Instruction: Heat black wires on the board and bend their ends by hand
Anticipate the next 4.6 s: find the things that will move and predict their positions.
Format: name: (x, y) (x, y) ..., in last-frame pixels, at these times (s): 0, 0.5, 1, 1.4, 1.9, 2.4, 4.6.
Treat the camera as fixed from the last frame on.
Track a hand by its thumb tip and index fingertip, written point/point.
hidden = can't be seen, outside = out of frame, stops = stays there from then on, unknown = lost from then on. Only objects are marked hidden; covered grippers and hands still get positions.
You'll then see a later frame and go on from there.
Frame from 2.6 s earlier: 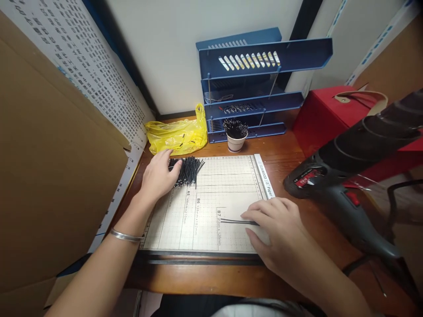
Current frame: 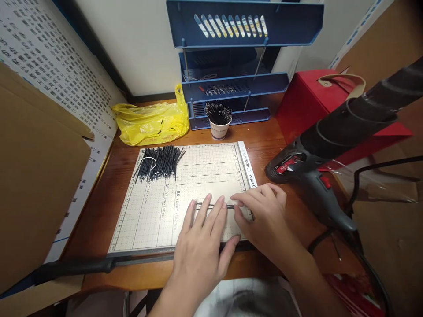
pair of black wires with sleeve: (218, 206) (219, 206) (219, 206) (218, 206) (222, 207) (222, 192) (218, 174)
left hand: (235, 233)/(229, 204) (234, 233)/(229, 205) (234, 234)/(230, 205) (234, 234)/(230, 206) (214, 217)/(219, 203) (201, 203)/(203, 195) (142, 169)/(141, 168)
right hand: (240, 202)/(233, 203) (240, 204)/(232, 201) (242, 203)/(234, 200) (239, 211)/(234, 208) (236, 207)/(233, 214) (239, 190)/(235, 197) unknown

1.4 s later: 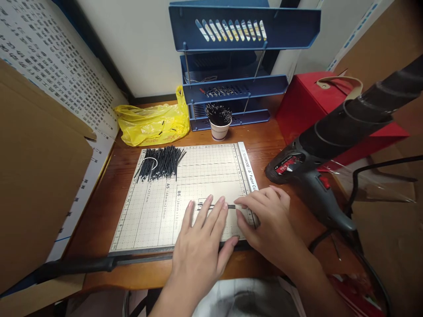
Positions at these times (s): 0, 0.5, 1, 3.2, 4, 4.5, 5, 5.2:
pair of black wires with sleeve: (219, 206) (222, 207) (222, 192) (218, 176) stops
left hand: (234, 234)/(230, 205) (215, 217)/(219, 202) (201, 203)/(204, 194) (143, 169)/(142, 168) (146, 166)/(143, 157) (150, 167)/(148, 159) (144, 155)/(144, 166) (146, 163)/(146, 161)
right hand: (239, 210)/(234, 208) (236, 206)/(233, 214) (239, 190)/(235, 197) unknown

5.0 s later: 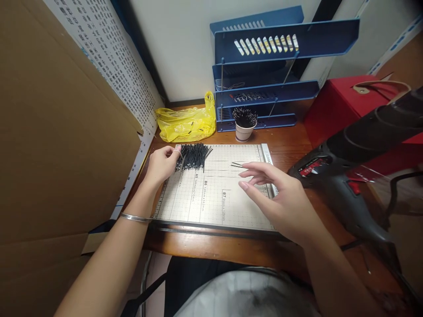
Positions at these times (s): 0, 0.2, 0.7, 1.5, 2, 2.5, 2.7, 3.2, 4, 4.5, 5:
white rubber band: (179, 155) (180, 157) (183, 156) (178, 164) (179, 169) (177, 171) (179, 177) (183, 195) stops
left hand: (181, 148)/(178, 158) (181, 154)/(179, 153) (184, 153)/(177, 159) (179, 168)/(179, 170) (177, 175)/(178, 178) (178, 175)/(178, 179) (180, 178)/(179, 182) (171, 172)/(175, 174) (194, 150)/(187, 154) (197, 155)/(187, 152) (197, 157)/(190, 150)
right hand: (242, 183)/(241, 168) (240, 183)/(240, 169) (240, 186)/(239, 173) (181, 162)/(173, 162) (185, 157)/(179, 160) (186, 157)/(181, 163) (188, 153)/(182, 158) (190, 156)/(180, 161) (203, 144)/(196, 149) (199, 138)/(194, 144) (200, 158)/(187, 155)

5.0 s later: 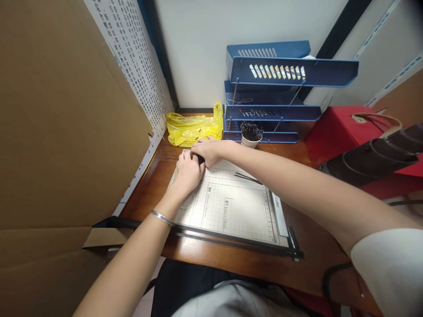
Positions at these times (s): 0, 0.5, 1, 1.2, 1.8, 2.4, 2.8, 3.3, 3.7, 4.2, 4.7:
pair of black wires with sleeve: (249, 178) (249, 178) (249, 178) (252, 176) (246, 201) (248, 201) (252, 203) (248, 202) (250, 201) (253, 203) (261, 207)
left hand: (203, 163)/(196, 156) (203, 164)/(197, 157) (204, 162)/(195, 152) (201, 170)/(189, 156) (192, 202)/(192, 203) (191, 184)/(188, 189) (263, 228)/(258, 197) (266, 228)/(259, 202) (265, 227)/(258, 199) (270, 229)/(260, 202) (279, 236)/(270, 207)
right hand: (206, 164)/(194, 160) (205, 165)/(191, 157) (248, 171)/(246, 169) (255, 181)/(251, 177) (255, 204)/(248, 207) (323, 209)/(324, 205) (345, 207)/(353, 195) (335, 216)/(343, 199) (324, 215)/(354, 201) (307, 213)/(302, 205) (289, 213)/(281, 201)

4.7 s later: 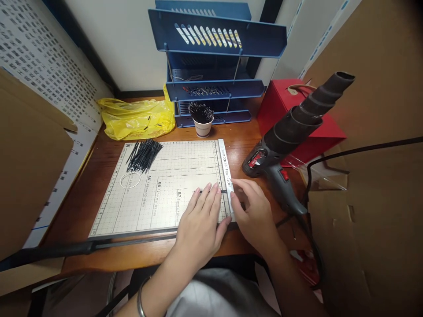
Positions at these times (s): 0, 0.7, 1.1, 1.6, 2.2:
left hand: (229, 216)/(222, 190) (236, 219)/(227, 191) (223, 215)/(213, 186) (221, 215)/(215, 189) (222, 214)/(216, 188)
right hand: (236, 192)/(230, 182) (256, 184)/(255, 176) (231, 189)/(236, 169) (227, 188)/(227, 173) (247, 184)/(253, 167)

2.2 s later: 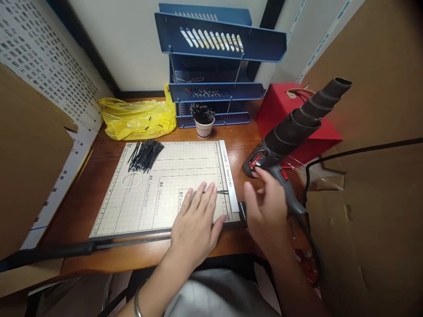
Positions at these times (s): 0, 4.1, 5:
pair of black wires with sleeve: (215, 192) (210, 192) (202, 191)
left hand: (224, 213)/(218, 188) (211, 217)/(210, 192) (158, 201)/(152, 218)

